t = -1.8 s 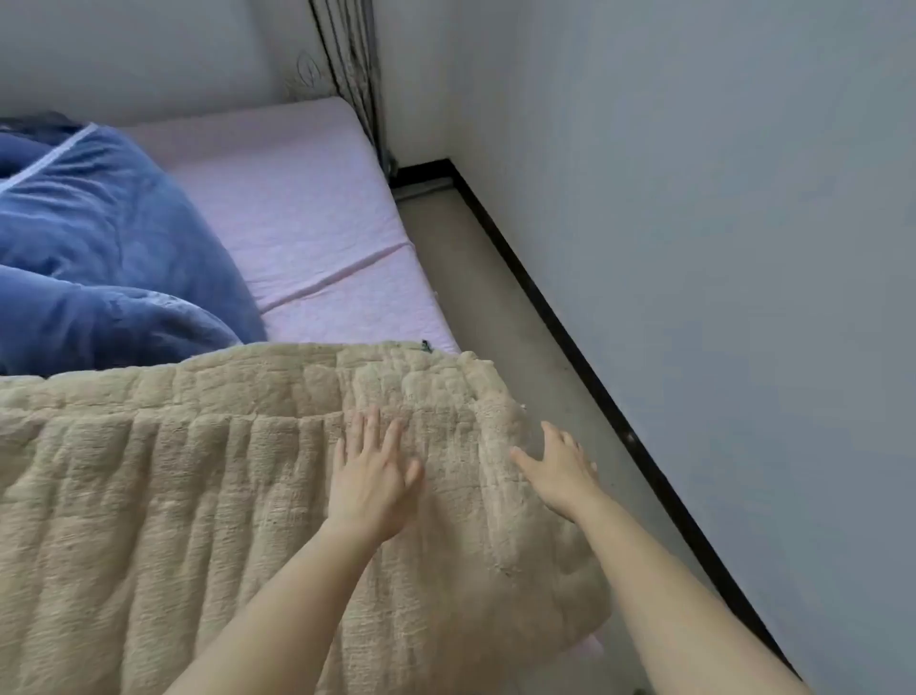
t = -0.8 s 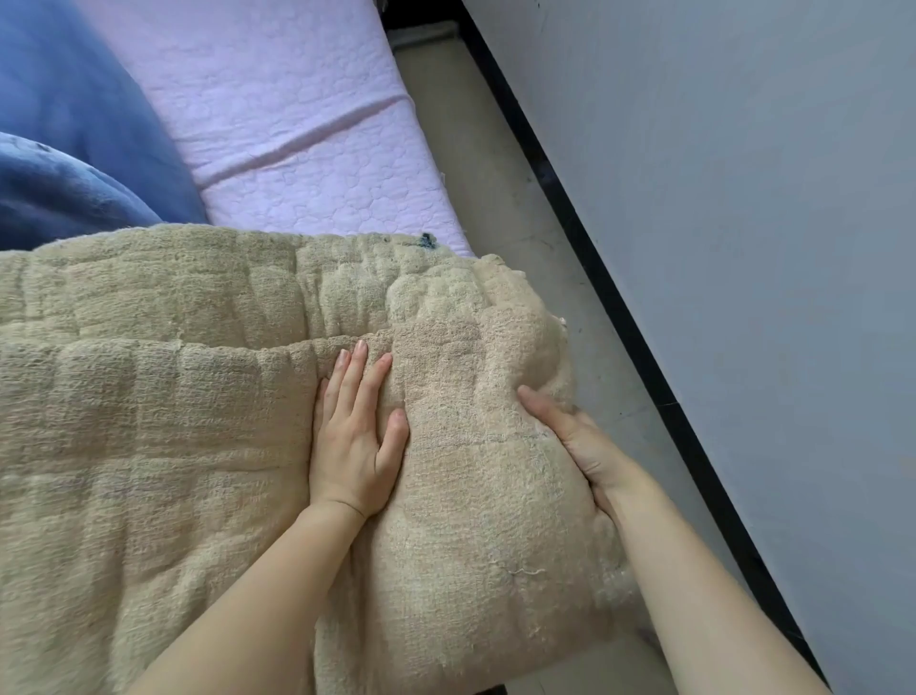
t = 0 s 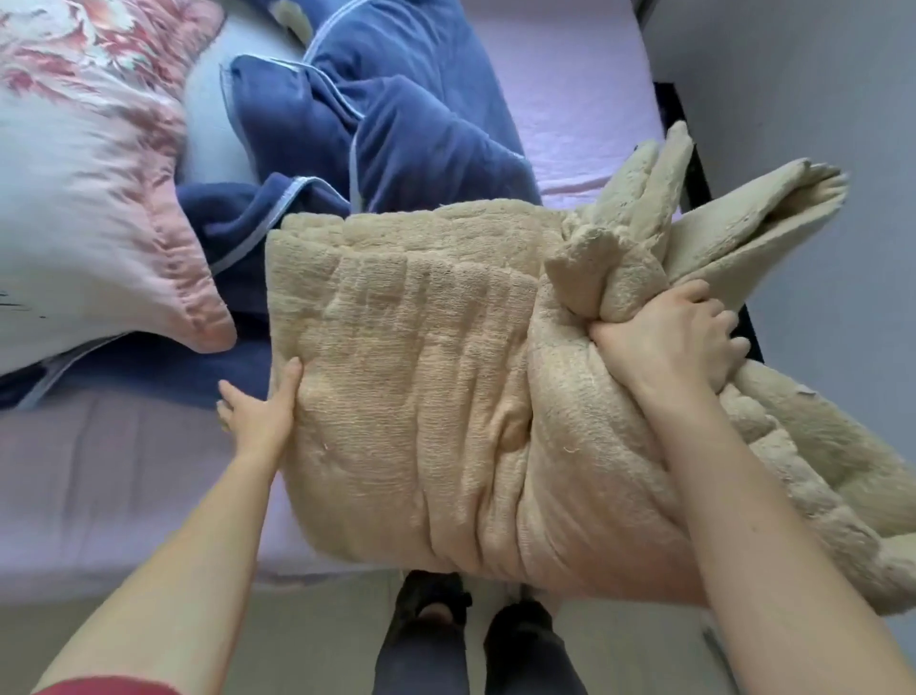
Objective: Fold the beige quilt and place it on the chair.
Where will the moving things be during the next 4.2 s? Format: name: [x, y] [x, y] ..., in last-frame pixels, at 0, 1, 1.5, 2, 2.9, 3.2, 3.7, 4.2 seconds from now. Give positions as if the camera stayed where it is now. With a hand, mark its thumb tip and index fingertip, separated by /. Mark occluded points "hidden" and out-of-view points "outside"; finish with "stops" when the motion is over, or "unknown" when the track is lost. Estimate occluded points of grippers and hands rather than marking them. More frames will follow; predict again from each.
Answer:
beige quilt: [530, 394] [653, 553] outside hidden hidden hidden hidden outside
left hand: [296, 360]/[225, 386] [377, 502]/[344, 528] unknown
right hand: [596, 317]/[695, 297] [745, 414]/[775, 394] outside/[574, 615] unknown

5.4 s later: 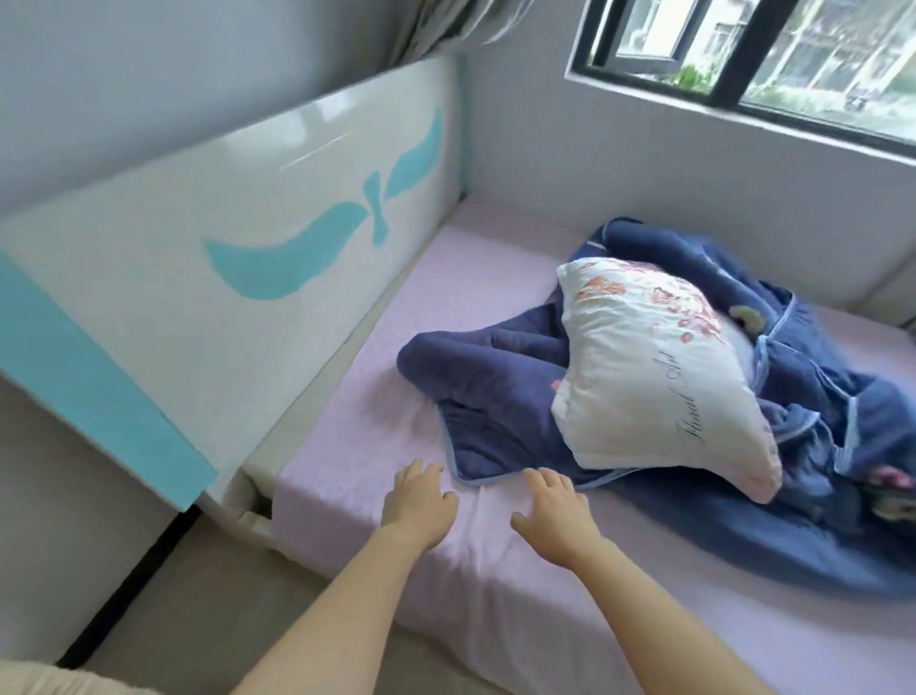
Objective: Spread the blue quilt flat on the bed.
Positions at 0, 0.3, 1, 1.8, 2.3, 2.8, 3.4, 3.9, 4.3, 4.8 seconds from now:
blue floral quilt: [744, 416] [744, 416] [744, 416] [567, 361] [568, 415] [579, 439] [582, 427] [564, 463] [532, 435] [505, 373]
white floral pillow: [658, 373] [658, 373] [658, 373] [673, 413] [707, 369] stops
left hand: [447, 490]/[437, 463] [499, 416]/[494, 398] [549, 331]/[547, 319] [535, 336]/[529, 339] [520, 345]/[514, 349] [556, 461]/[561, 434] [523, 462]/[520, 455] [472, 575]/[464, 572] [431, 394]/[428, 388] [432, 385]/[443, 367]
right hand: [512, 510]/[527, 466] [555, 438]/[566, 412] [606, 329]/[654, 316] [680, 269]/[690, 275] [602, 332]/[608, 320] [639, 483]/[645, 452] [607, 505]/[613, 472] [551, 607]/[559, 592] [503, 420]/[501, 418] [448, 339]/[485, 347]

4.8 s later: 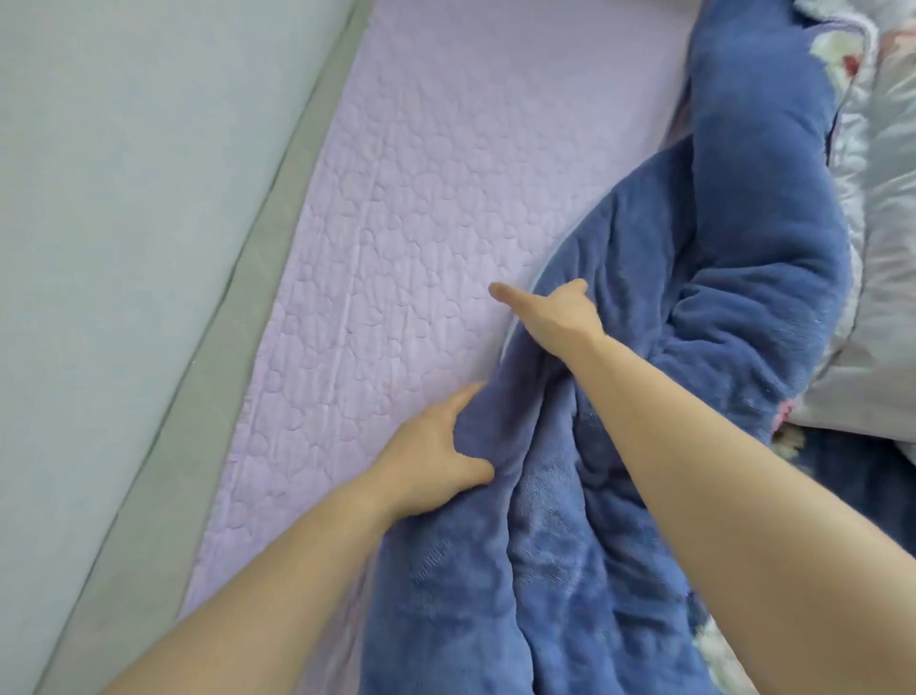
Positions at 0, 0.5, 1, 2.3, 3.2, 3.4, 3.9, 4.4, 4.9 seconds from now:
blue floral quilt: [658, 387] [486, 264] [521, 355] [552, 689] [529, 241] [497, 261] [510, 252] [489, 190] [498, 298]
left hand: [488, 468]/[499, 388] [140, 404]/[99, 306] [221, 448]/[199, 449] outside [330, 251]/[290, 219] [372, 261]/[340, 179] [372, 290]/[390, 245] [261, 260]/[264, 209] [292, 278]/[273, 225]
right hand: [496, 287]/[578, 291] [281, 186]/[288, 183] [389, 400]/[378, 382] outside [401, 213]/[415, 194] [379, 120]/[430, 128] [451, 146]/[469, 141] [319, 128]/[330, 110] [426, 383]/[437, 334]

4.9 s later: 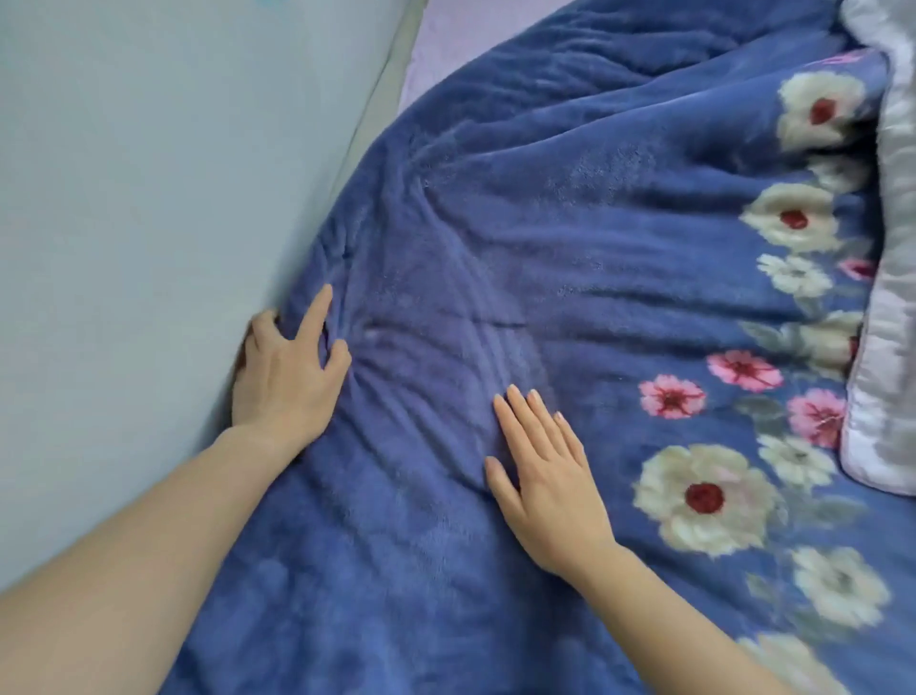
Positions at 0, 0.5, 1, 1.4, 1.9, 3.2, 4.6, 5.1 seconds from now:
blue floral quilt: [572, 358] [593, 663] outside outside outside outside outside outside
left hand: [340, 341]/[319, 285] outside outside outside outside outside outside outside
right hand: [493, 460]/[501, 399] outside outside outside outside outside outside outside

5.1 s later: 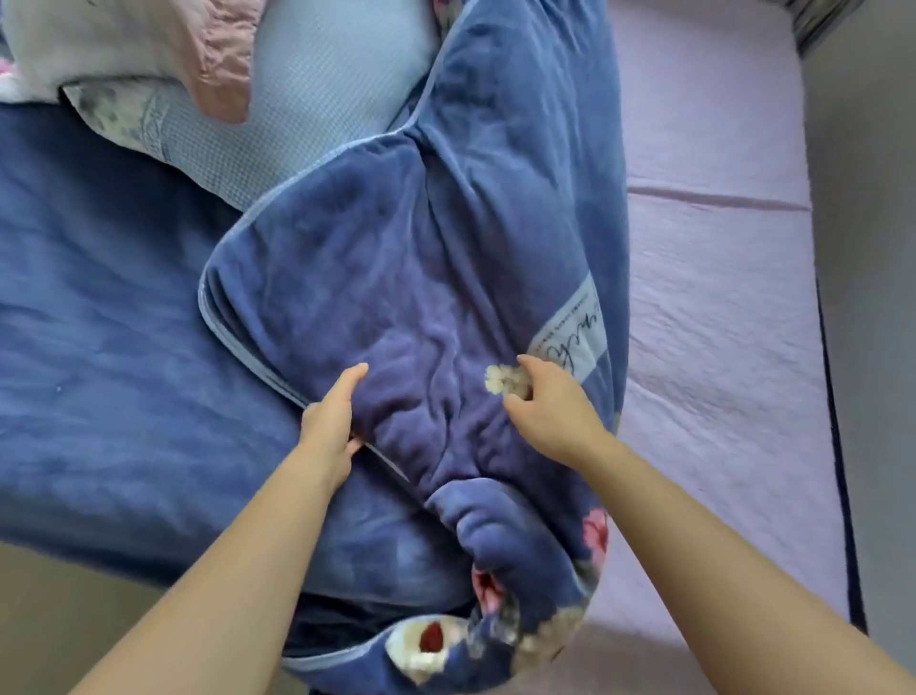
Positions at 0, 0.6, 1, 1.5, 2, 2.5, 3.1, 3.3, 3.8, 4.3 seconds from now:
blue floral quilt: [343, 358] [504, 330] [817, 438] [803, 490] [897, 539] [757, 472] [721, 389] [707, 376] [797, 323] [758, 314]
left hand: [377, 370]/[372, 383] [709, 413]/[692, 408] outside outside outside [849, 582]/[829, 543] [794, 452]/[729, 410] [773, 420]/[737, 418] [836, 332]/[791, 307] [818, 345]/[798, 346]
right hand: [511, 393]/[515, 362] [727, 201]/[691, 237] outside outside outside [887, 604]/[867, 565] [855, 361]/[852, 348] [798, 334]/[825, 297] [915, 315]/[901, 279] [847, 281]/[829, 283]

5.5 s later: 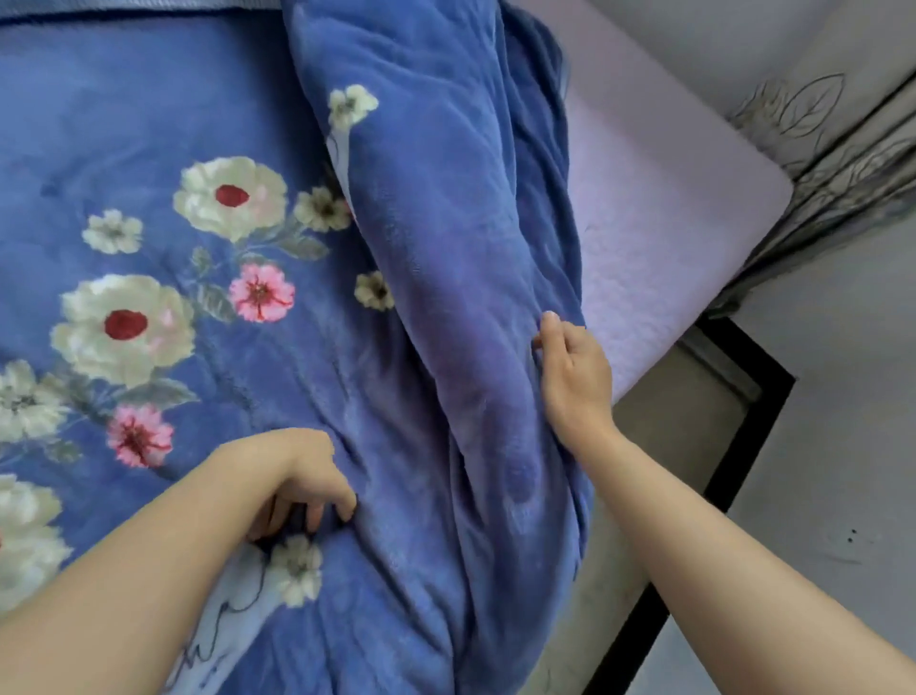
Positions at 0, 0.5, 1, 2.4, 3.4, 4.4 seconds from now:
blue floral quilt: [301, 330] [358, 245] [441, 200] [682, 165] [665, 108] [690, 125]
left hand: [343, 519]/[311, 535] [525, 253]/[474, 235] [593, 224]/[577, 234] [738, 246]/[718, 213] [736, 206]/[720, 191] [775, 151]/[758, 125]
right hand: [546, 313]/[535, 351] [521, 233]/[532, 246] [610, 66]/[569, 103] [858, 289]/[858, 298] [830, 134]/[828, 143] unknown

